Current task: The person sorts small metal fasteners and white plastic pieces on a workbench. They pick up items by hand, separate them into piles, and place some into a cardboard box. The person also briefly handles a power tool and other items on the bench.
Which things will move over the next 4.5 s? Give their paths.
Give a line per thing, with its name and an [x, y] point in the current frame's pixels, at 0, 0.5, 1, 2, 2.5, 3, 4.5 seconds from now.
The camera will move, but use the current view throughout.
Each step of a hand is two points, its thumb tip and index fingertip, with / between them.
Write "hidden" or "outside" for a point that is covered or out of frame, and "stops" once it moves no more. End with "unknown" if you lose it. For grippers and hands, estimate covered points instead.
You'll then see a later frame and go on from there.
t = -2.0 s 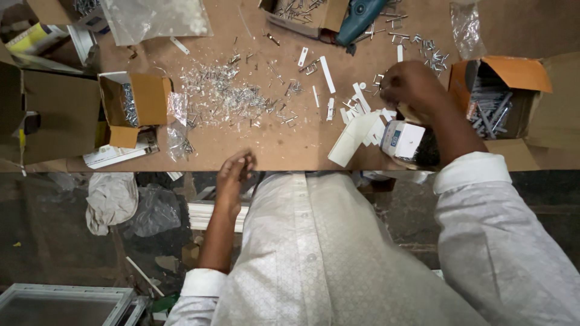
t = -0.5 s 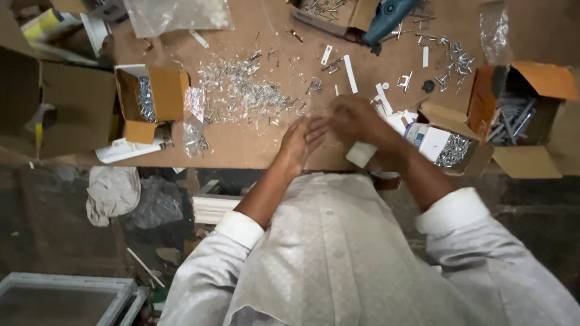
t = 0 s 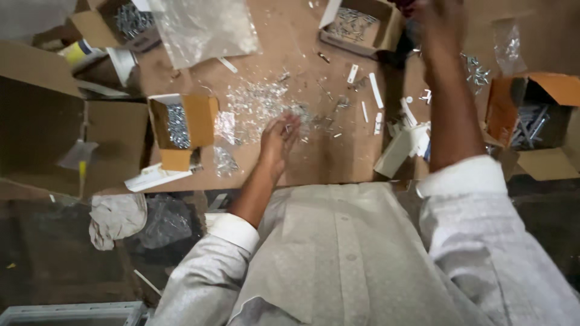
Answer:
left hand: [284, 118]/[290, 111] outside outside [298, 85]/[302, 74] [278, 170]/[277, 163] [266, 199]/[260, 194] [222, 151]/[214, 146]
right hand: [417, 15]/[418, 3] [397, 190]/[396, 190] [392, 213]/[393, 213] [374, 181]/[377, 180] [322, 146]/[325, 143] [324, 80]/[324, 74] [338, 131]/[335, 130]

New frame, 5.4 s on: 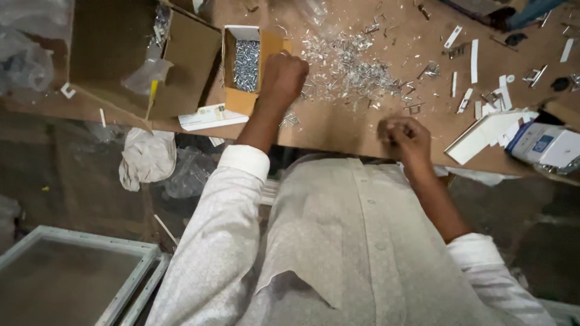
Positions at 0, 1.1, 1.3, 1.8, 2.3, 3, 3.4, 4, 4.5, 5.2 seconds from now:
handful of small metal screws: hidden [358, 111] [353, 107] [352, 106] [353, 118] [353, 133] [361, 128] [364, 124] [300, 135] [274, 151]
left hand: [300, 72]/[302, 74] [314, 73]/[318, 73] [321, 76]/[322, 77] [316, 73]/[316, 73] [326, 87]/[325, 88] [310, 82]/[311, 82] [309, 83]/[311, 78] [305, 105]/[308, 99] [295, 117]/[302, 121] [263, 135]/[272, 141]
right hand: [391, 126]/[389, 125] [380, 98]/[356, 97] [381, 98]/[354, 94] [358, 101]/[354, 93] [363, 110]/[351, 105] [360, 126]/[351, 123] [368, 120]/[358, 119] [368, 115]/[356, 113] [332, 96]/[336, 92] [336, 89]/[342, 85]

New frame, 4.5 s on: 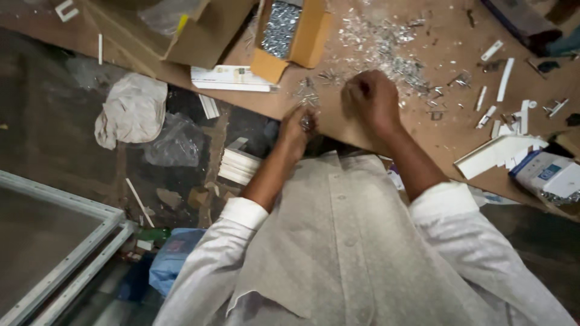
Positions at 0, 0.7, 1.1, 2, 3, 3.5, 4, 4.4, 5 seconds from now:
small clear plastic bag: [362, 9] [362, 9] [345, 46] [347, 45] hidden hidden outside stops
handful of small metal screws: [306, 122] [276, 133] [274, 138] [273, 139] [274, 142] [272, 140] [273, 142] [272, 142] [277, 139]
left hand: [305, 103]/[311, 108] [269, 113]/[277, 123] [270, 120]/[278, 128] [268, 121]/[274, 128] [270, 124]/[277, 133] stops
right hand: [351, 88]/[354, 85] [353, 83]/[360, 81] [353, 80]/[356, 78] [353, 81]/[357, 82] [510, 8]/outside [346, 73]/[353, 74] [356, 68]/[357, 62] [352, 64]/[350, 59] [359, 75]/[355, 68]

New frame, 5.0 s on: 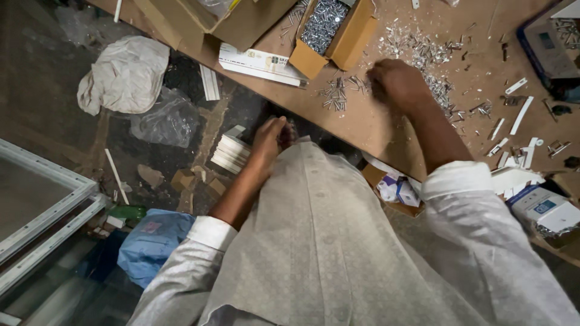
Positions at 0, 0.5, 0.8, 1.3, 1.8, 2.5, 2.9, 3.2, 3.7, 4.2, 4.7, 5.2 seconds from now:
handful of small metal screws: [285, 135] [284, 136] [284, 137] [283, 137] [282, 137] [284, 136] [292, 133] [310, 128] [319, 129] [320, 127] [307, 128] [329, 123]
left hand: [282, 120]/[287, 128] [281, 120]/[287, 128] [282, 120]/[287, 128] [280, 121]/[286, 129] [279, 122]/[284, 130] [281, 121]/[287, 128] [290, 117]/[296, 126] [313, 110]/[320, 115] [318, 108]/[323, 117] [318, 112]/[326, 114] [307, 112]/[313, 116] [329, 107]/[338, 108]
right hand: [376, 85]/[374, 77] [371, 86]/[372, 87] [369, 85]/[373, 83] [386, 87]/[383, 94] [390, 80]/[380, 86] [362, 89]/[368, 83] [366, 87]/[370, 83] [342, 112]/[350, 112] [362, 113]/[363, 108] [349, 119]/[351, 112] [340, 111]/[341, 98] [351, 102]/[359, 95]

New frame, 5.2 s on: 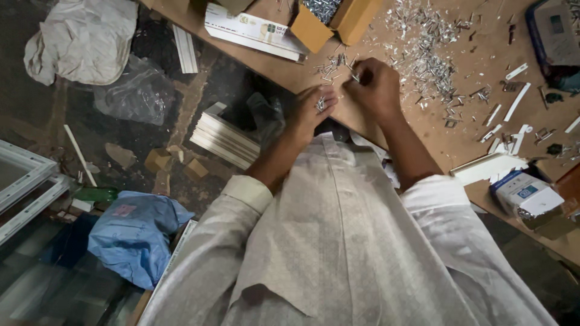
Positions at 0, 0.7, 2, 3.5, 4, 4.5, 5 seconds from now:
handful of small metal screws: [321, 103] [295, 106] [329, 100] [282, 108] [292, 99] [283, 93] [288, 95]
left hand: [322, 86]/[331, 87] [291, 85]/[297, 91] [327, 79]/[334, 84] [279, 92]/[287, 93] [294, 84]/[302, 82] [285, 78]/[295, 77] [290, 80]/[299, 79]
right hand: [347, 82]/[355, 75] [321, 94]/[317, 71] [350, 83]/[353, 75] outside [375, 88]/[377, 88] [358, 83]/[362, 70] [360, 84]/[358, 68]

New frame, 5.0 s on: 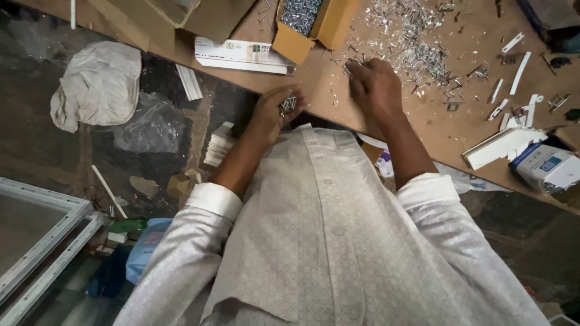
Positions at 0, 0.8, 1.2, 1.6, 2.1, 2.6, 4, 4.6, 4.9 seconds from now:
handful of small metal screws: [287, 105] [288, 104] [286, 104] [288, 103] [294, 100] [298, 98] [323, 90] [321, 94] [324, 90]
left hand: [287, 90]/[296, 88] [286, 89]/[296, 89] [283, 88]/[294, 89] [285, 87]/[295, 87] [285, 85]/[300, 87] [290, 81]/[307, 84] [317, 71]/[336, 75] [317, 73]/[331, 74] [317, 70]/[336, 73]
right hand: [356, 82]/[351, 67] [350, 80]/[354, 76] [368, 71]/[368, 69] [329, 93]/[329, 87] [340, 99]/[347, 103] [335, 100]/[336, 94] [353, 80]/[349, 83] [334, 96]/[333, 90] [347, 86]/[346, 83]

